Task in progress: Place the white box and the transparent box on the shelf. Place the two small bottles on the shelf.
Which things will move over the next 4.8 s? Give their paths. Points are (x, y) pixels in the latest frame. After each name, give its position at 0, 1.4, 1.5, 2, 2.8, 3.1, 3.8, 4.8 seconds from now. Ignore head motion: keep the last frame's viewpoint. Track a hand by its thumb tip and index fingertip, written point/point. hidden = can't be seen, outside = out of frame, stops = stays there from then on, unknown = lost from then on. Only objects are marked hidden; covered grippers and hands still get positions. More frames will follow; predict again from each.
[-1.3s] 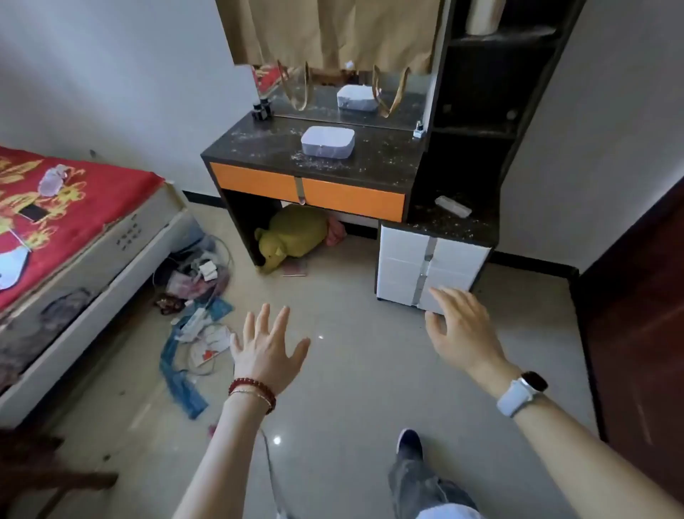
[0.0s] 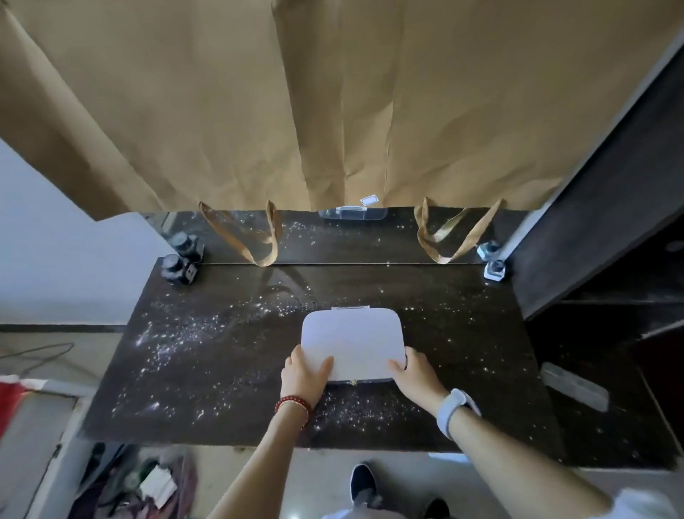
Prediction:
white lidded box: (353, 344) outside outside (655, 260) stops
small transparent box: (575, 386) (575, 386) (575, 386) (575, 386) (564, 381) (591, 373) (661, 244) hidden
left hand: (329, 356)/(305, 349) (657, 313)/(592, 279) (649, 304)/(586, 274) (624, 316)/(585, 283) (550, 387)/(521, 354) (554, 388)/(520, 361) (556, 385)/(529, 348) (385, 350)/(374, 329)
right hand: (389, 358)/(397, 354) outside outside outside (585, 402)/(586, 381) (605, 400)/(610, 372) (668, 268)/outside (484, 281)/(484, 274)

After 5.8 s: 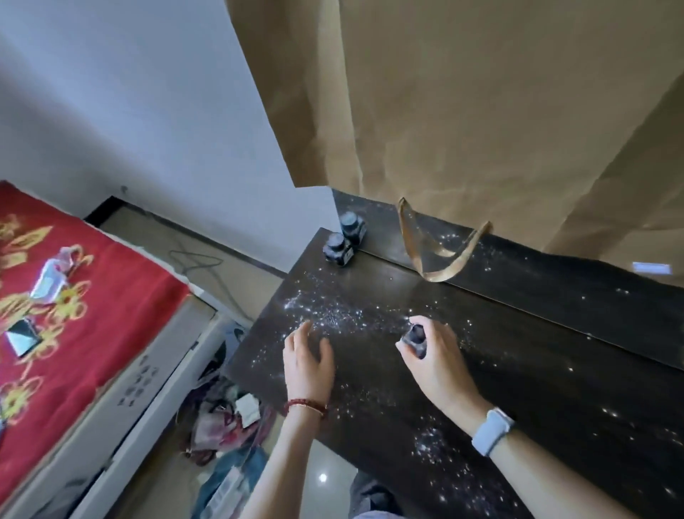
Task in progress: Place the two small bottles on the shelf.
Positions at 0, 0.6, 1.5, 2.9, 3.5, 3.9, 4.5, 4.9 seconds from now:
black ink bottle: (338, 249) (338, 248) outside outside outside outside outside outside
small clear bottle with dark cap: (415, 340) (423, 320) outside outside outside outside outside outside
left hand: (323, 339)/(309, 320) (350, 254)/(326, 239) outside outside outside outside outside outside
right hand: (398, 343)/(408, 320) (406, 318)/(421, 300) outside outside outside outside outside outside

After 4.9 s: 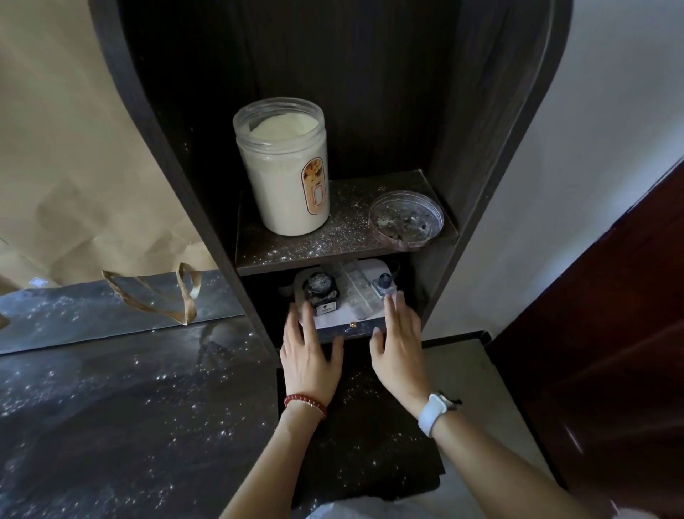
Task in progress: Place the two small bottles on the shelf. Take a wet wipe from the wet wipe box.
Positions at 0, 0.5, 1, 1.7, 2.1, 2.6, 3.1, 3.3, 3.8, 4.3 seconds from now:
left hand: (340, 337)/(307, 302) (446, 489)/(434, 466) outside unknown
right hand: (377, 328)/(387, 295) outside unknown

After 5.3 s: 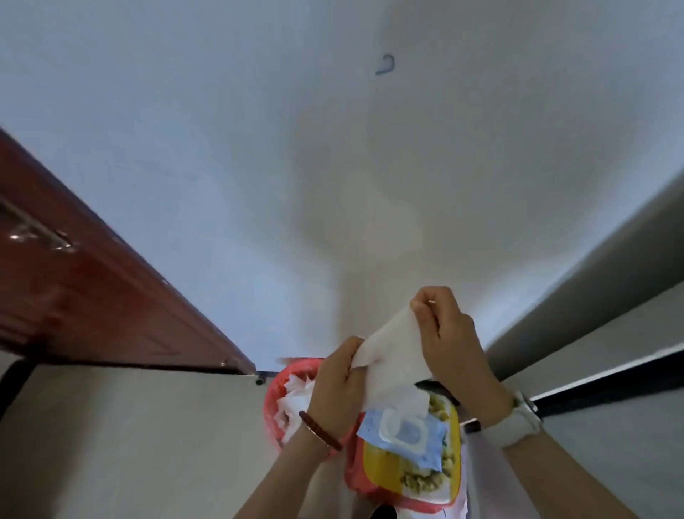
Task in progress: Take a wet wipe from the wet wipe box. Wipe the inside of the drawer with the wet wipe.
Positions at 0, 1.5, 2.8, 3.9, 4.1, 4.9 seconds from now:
white wet wipe: (393, 358) outside outside outside outside outside
left hand: (367, 358)/(376, 367) outside outside outside outside outside
right hand: (415, 297)/(414, 302) outside outside outside outside outside

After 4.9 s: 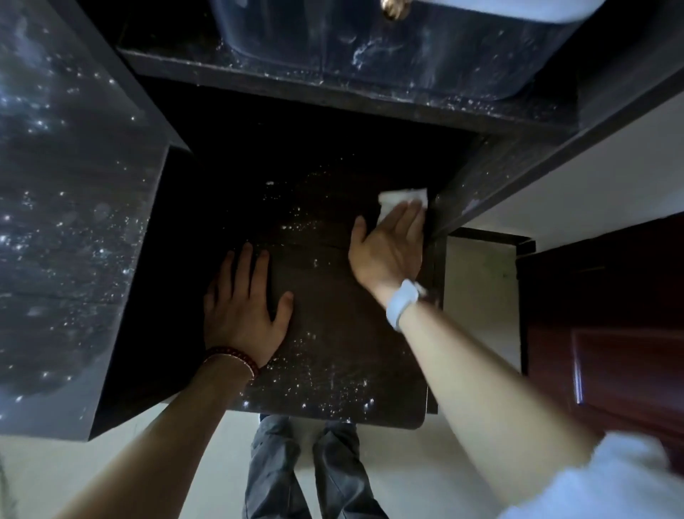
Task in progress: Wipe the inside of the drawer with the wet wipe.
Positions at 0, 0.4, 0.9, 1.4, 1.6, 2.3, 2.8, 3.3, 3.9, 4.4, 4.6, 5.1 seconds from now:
white wet wipe: (403, 205) (407, 167) (312, 151) (337, 151) (408, 162) (319, 153) (263, 148) (275, 148) (311, 179) (357, 199) (356, 178) (371, 190)
left hand: (288, 291)/(261, 252) (286, 291)/(259, 253) (284, 291)/(260, 255) (286, 291)/(261, 255) (286, 291)/(260, 256) (285, 291)/(260, 255) (285, 291)/(260, 255) (285, 292)/(260, 256) (268, 296)/(249, 263) stops
right hand: (364, 217)/(412, 200) (375, 177)/(411, 162) (287, 163)/(305, 131) (331, 167)/(340, 134) (380, 175)/(420, 155) (302, 169)/(312, 130) (257, 158)/(261, 132) (270, 168)/(260, 128) (307, 201)/(287, 172) (345, 218)/(337, 186) (335, 197)/(338, 160) (347, 204)/(357, 169)

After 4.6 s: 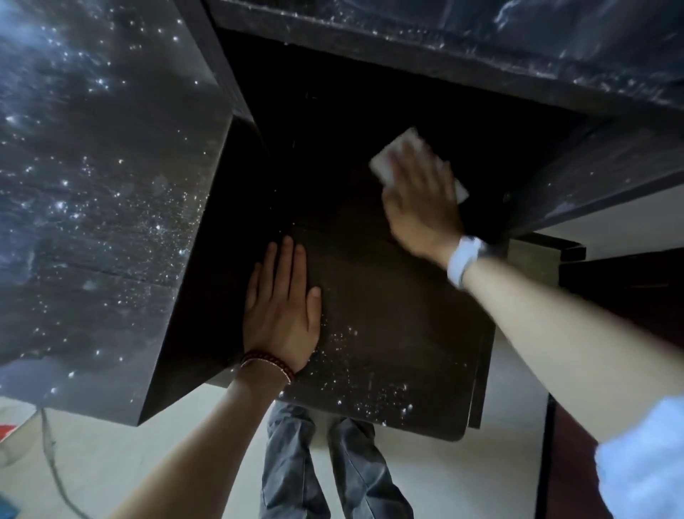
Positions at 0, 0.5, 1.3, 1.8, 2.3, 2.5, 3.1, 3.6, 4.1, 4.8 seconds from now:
white wet wipe: (414, 168) (428, 183) (475, 273) (462, 309) (381, 379) (358, 391) (359, 230) (309, 204) (292, 230) (287, 317)
left hand: (310, 286)/(292, 249) (312, 286)/(291, 249) (315, 288)/(293, 250) (308, 303)/(293, 261) (272, 401)/(266, 355) (259, 420)/(257, 370) (274, 417)/(259, 368) (255, 427)/(241, 379) (255, 427)/(237, 381) (220, 438)/(201, 382)
right hand: (389, 187)/(395, 147) (401, 196)/(414, 159) (450, 299)/(474, 260) (433, 332)/(441, 289) (361, 401)/(367, 353) (349, 417)/(336, 368) (339, 255)/(341, 214) (293, 226)/(287, 190) (289, 246)/(275, 215) (289, 340)/(254, 305)

